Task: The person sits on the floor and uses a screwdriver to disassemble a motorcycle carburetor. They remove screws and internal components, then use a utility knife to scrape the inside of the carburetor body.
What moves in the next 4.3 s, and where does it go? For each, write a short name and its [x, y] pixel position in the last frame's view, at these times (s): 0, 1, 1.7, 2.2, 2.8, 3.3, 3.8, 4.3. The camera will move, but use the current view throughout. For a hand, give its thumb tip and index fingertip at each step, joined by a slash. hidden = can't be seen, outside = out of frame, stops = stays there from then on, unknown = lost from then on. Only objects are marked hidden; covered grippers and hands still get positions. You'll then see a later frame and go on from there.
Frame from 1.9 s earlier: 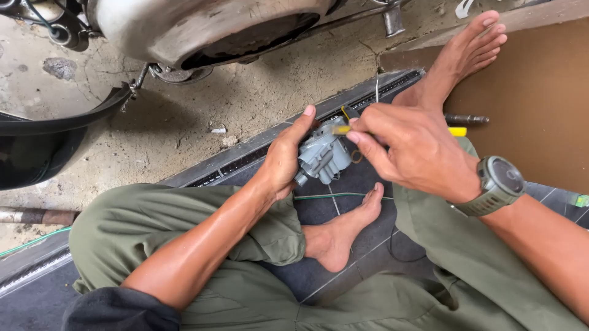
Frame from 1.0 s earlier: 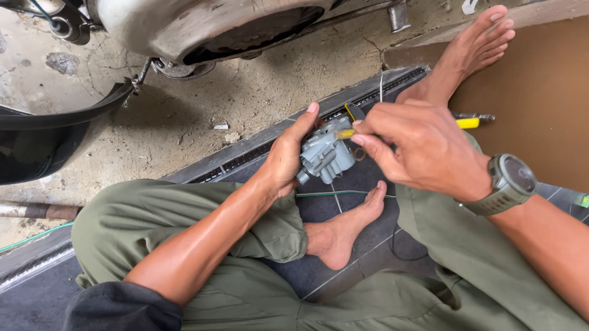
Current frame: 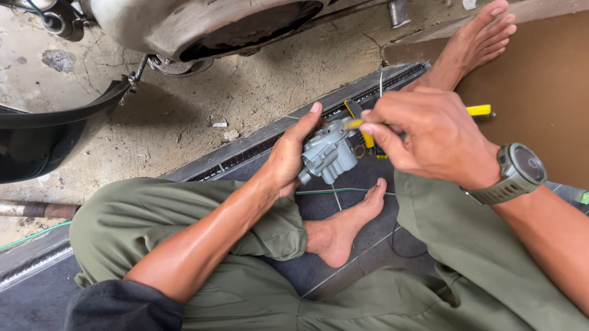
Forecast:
gray metal carburetor body: [329, 153] [343, 174] [359, 281] [339, 286] [334, 256] [377, 310] [351, 273] [337, 258]
yellow-handled small brush: [355, 123] [420, 100] [391, 310] [356, 310] [356, 285] outside [391, 293] [365, 290]
left hand: [319, 104]/[332, 131] [335, 115]/[373, 146] [333, 256]/[360, 244] [321, 256]/[341, 263] [308, 229]/[331, 226] [361, 291]/[372, 302] [327, 251]/[346, 255] [317, 227]/[334, 235]
right hand: [364, 124]/[381, 129] [404, 107]/[421, 87] [411, 320]/[420, 298] [383, 298]/[407, 305] [388, 275]/[412, 284] outside [417, 291]/[437, 288] [390, 282]/[416, 284]

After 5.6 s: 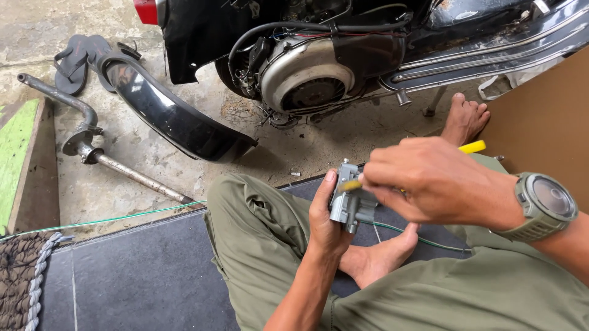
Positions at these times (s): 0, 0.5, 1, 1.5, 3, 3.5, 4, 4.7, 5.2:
gray metal carburetor body: [350, 200] [350, 202] [345, 194] [357, 165] [415, 117] [405, 108] [415, 118] [394, 135] [362, 139]
yellow-handled small brush: [352, 185] [349, 190] [344, 171] [375, 147] [449, 103] [444, 97] [452, 103] [429, 120] [391, 127]
left hand: [332, 171]/[349, 176] [333, 172]/[350, 175] [326, 170]/[350, 168] [326, 151]/[364, 141] unknown
right hand: [368, 188]/[381, 188] [366, 191]/[381, 192] [358, 208]/[354, 174] [362, 202]/[361, 110] [409, 154]/[439, 59] [396, 140]/[442, 115] [406, 156]/[442, 59] [401, 172]/[429, 68] [400, 135]/[398, 122]

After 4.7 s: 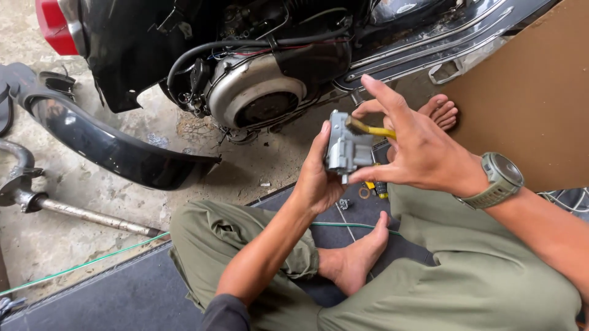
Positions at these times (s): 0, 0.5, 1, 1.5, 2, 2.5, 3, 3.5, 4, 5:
gray metal carburetor body: [347, 147] [319, 152] [313, 150] [311, 151] [314, 155] [314, 158] [307, 160] [306, 161] [299, 160] [305, 160]
yellow-handled small brush: [377, 131] [342, 142] [325, 150] [328, 154] [334, 156] [329, 161] [325, 152] [317, 169] [318, 154] [323, 156]
left hand: [327, 123]/[358, 130] [293, 132]/[328, 134] [288, 140]/[311, 136] [296, 149]/[309, 138] [291, 152]/[311, 139] [283, 144]/[310, 142] [273, 143]/[304, 141] [275, 149]/[305, 140] [268, 150]/[298, 138] [282, 155]/[302, 141]
right hand: [359, 184]/[369, 80] [352, 149]/[347, 137] [337, 150]/[348, 152] [339, 153]/[347, 154] [348, 150]/[350, 153] [340, 157]/[342, 155] [329, 152]/[340, 149] [326, 155]/[342, 162] [322, 149]/[338, 151] [328, 153]/[344, 155]

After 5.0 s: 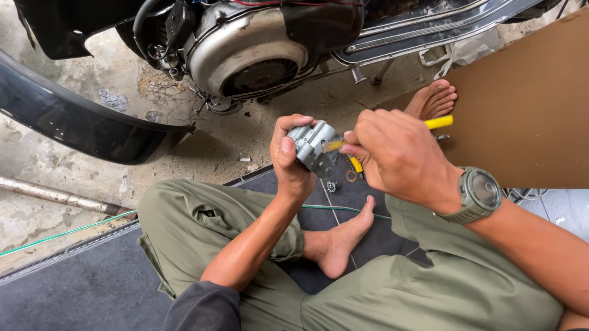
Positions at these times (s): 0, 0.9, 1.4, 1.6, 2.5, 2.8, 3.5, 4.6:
gray metal carburetor body: [314, 147] [312, 149] [310, 151] [310, 152] [314, 156] [313, 158] [314, 156] [312, 161]
yellow-handled small brush: [337, 145] [331, 147] [336, 138] [333, 144] [341, 151] [362, 120] [343, 141] [339, 147]
left hand: [289, 140]/[309, 123] [291, 134]/[309, 131] [295, 136]/[311, 132] [296, 136]/[312, 133] [302, 139]/[321, 138] [299, 138]/[316, 135] [299, 139]/[318, 134] [293, 146]/[311, 140]
right hand: [343, 142]/[361, 147] [339, 155]/[354, 158] [341, 152]/[357, 154] [344, 151]/[360, 152] [356, 140]/[361, 151] [381, 114]/[380, 124] [356, 149]/[372, 150] [351, 154]/[361, 153]

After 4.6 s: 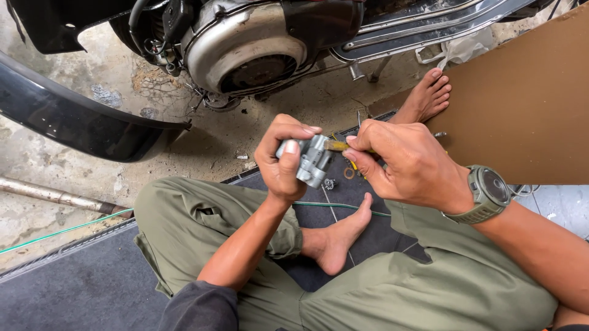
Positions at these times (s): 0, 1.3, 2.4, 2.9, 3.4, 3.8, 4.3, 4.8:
gray metal carburetor body: [312, 159] [303, 163] [305, 161] [312, 163] [311, 158] [326, 188] [362, 255] [342, 234]
yellow-handled small brush: [339, 145] [337, 152] [337, 150] [338, 147] [371, 126] [440, 157] [516, 323] [391, 238]
left hand: [293, 145]/[311, 138] [282, 147]/[300, 139] [284, 144]/[303, 138] [292, 145]/[311, 139] [292, 141]/[310, 133] [275, 172]/[319, 156] [354, 263]/[363, 222] [339, 226]/[337, 213]
right hand: [350, 152]/[360, 151] [349, 158]/[360, 158] [349, 154]/[359, 154] [350, 152]/[359, 151] [380, 135]/[391, 129] [431, 166]/[446, 151] [531, 330]/[542, 321] [401, 241]/[405, 244]

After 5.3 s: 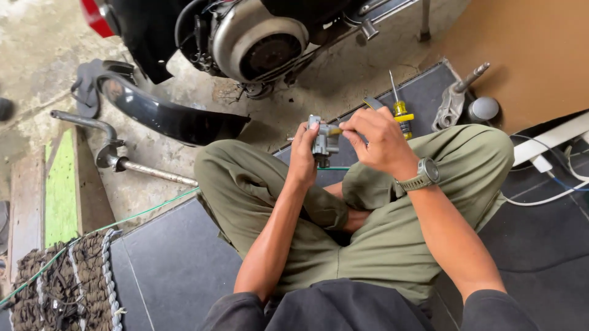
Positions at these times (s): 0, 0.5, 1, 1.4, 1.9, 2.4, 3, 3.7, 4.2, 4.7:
gray metal carburetor body: [323, 140] [328, 138] [328, 153] [325, 157] [328, 156] stops
yellow-handled small brush: [336, 131] [344, 127] [346, 141] [345, 145] [343, 152] [342, 156] [342, 157] [336, 159] [337, 159] [338, 149]
left hand: [314, 123]/[322, 124] [320, 128]/[329, 126] [314, 138]/[324, 139] [316, 138]/[329, 142] [319, 138]/[331, 142] [318, 138]/[331, 142] [318, 139]/[330, 143] [318, 142]/[328, 149] stops
right hand: [342, 131]/[345, 135] [348, 129]/[352, 130] [352, 139]/[356, 140] [348, 141]/[355, 144] [342, 145]/[356, 148] [339, 149]/[355, 151] [339, 149]/[355, 150] [335, 151]/[351, 153] [335, 151]/[351, 153] [336, 145]/[350, 147]

